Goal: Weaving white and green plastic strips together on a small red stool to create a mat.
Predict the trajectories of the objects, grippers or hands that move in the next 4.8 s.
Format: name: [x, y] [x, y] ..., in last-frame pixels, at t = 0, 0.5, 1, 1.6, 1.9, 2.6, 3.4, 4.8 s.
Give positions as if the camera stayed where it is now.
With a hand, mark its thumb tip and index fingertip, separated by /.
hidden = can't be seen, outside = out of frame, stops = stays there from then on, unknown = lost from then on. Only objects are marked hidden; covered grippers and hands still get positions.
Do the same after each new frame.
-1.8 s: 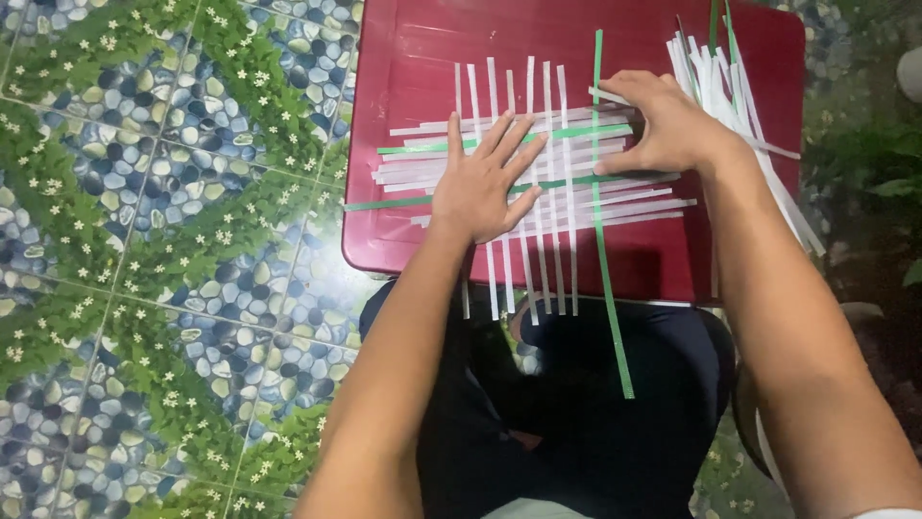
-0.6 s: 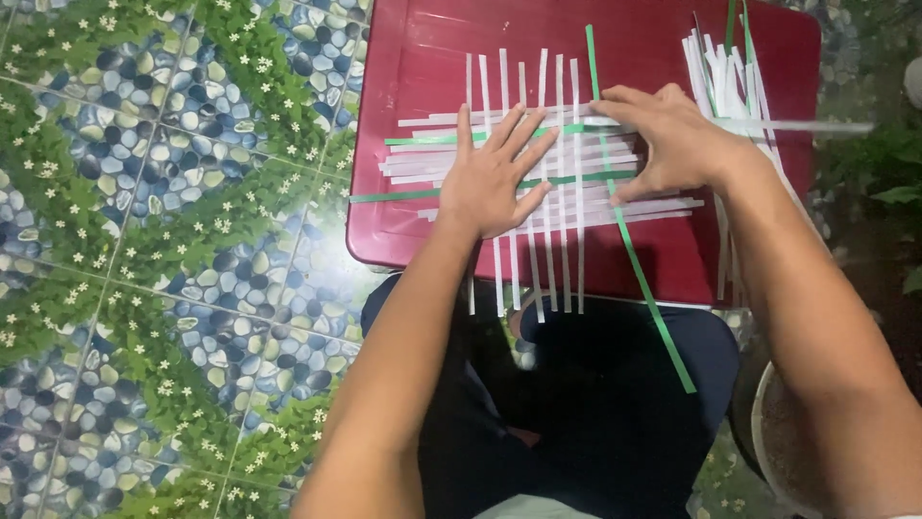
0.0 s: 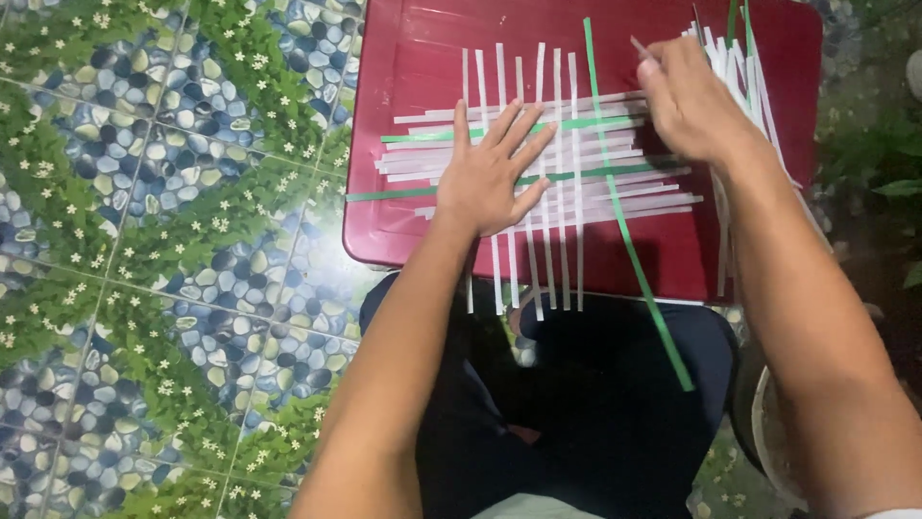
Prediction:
white plastic strip: [643, 50] [732, 84] [729, 91] [730, 82] [734, 93] [711, 88] [666, 87] [682, 82]
long green plastic strip: [618, 211] [618, 211] [618, 211] [618, 211] [617, 207] [624, 202] [620, 196] [592, 217]
right hand: [644, 68]/[648, 71] [633, 71]/[608, 63] [618, 71]/[608, 72] [611, 67]/[610, 60] [600, 74]/[603, 64] [600, 86]/[600, 63] [546, 102]/[549, 82] [539, 70]/[543, 73]

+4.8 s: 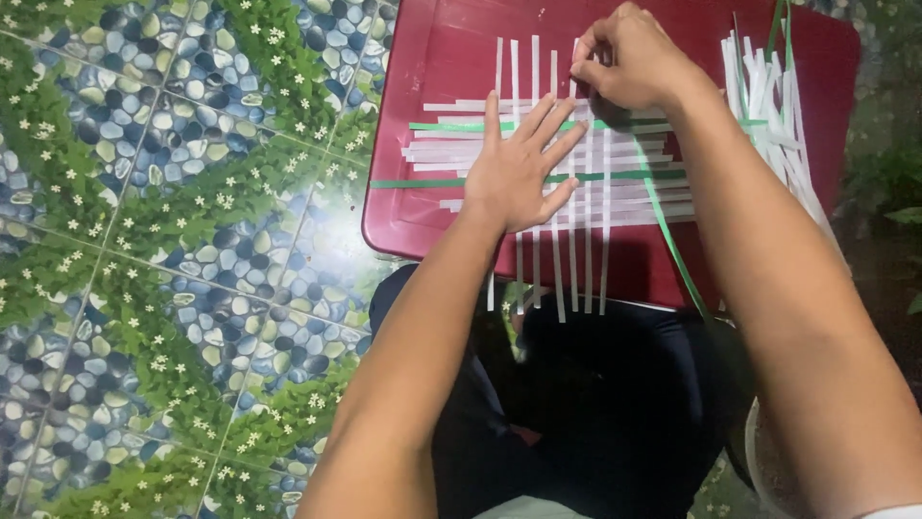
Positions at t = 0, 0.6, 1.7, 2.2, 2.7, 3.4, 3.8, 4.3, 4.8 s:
white plastic strip: [725, 91] [696, 95] [682, 81] [687, 81] [685, 83] [660, 87] [660, 87] [660, 87] [673, 78]
right hand: [576, 68]/[579, 72] [555, 65]/[553, 50] [558, 90]/[545, 45] [563, 95]/[547, 51] [558, 93]/[552, 47] [549, 60]/[554, 36] [563, 57]/[568, 43] [556, 63]/[550, 71] [568, 68]/[560, 58]

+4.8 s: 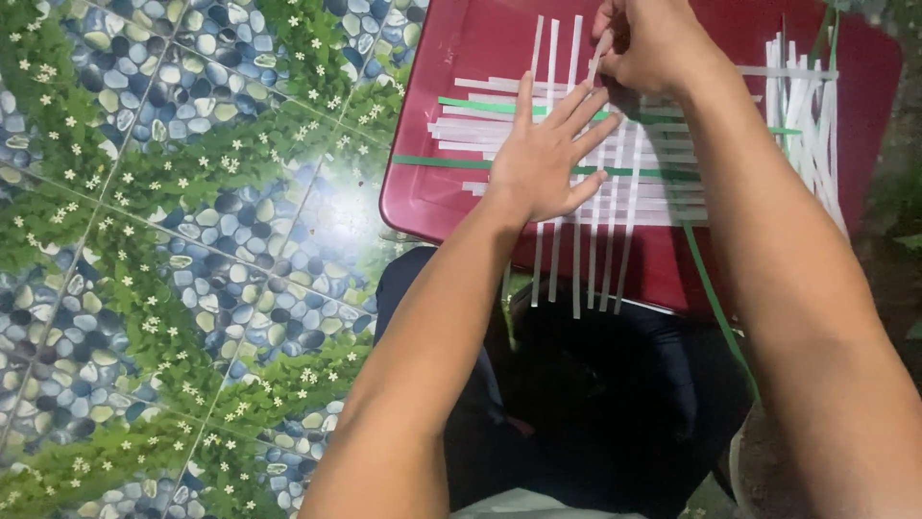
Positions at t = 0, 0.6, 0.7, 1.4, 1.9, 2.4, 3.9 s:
white plastic strip: [745, 69] [738, 71] [740, 73] [733, 70] [727, 63] [705, 60] [648, 58]
right hand: [610, 53]/[605, 42] [605, 69]/[605, 38] [607, 64]/[605, 39] [604, 59]/[605, 25] [606, 56]/[611, 24] [608, 61]/[590, 54] [667, 45]/[659, 21]

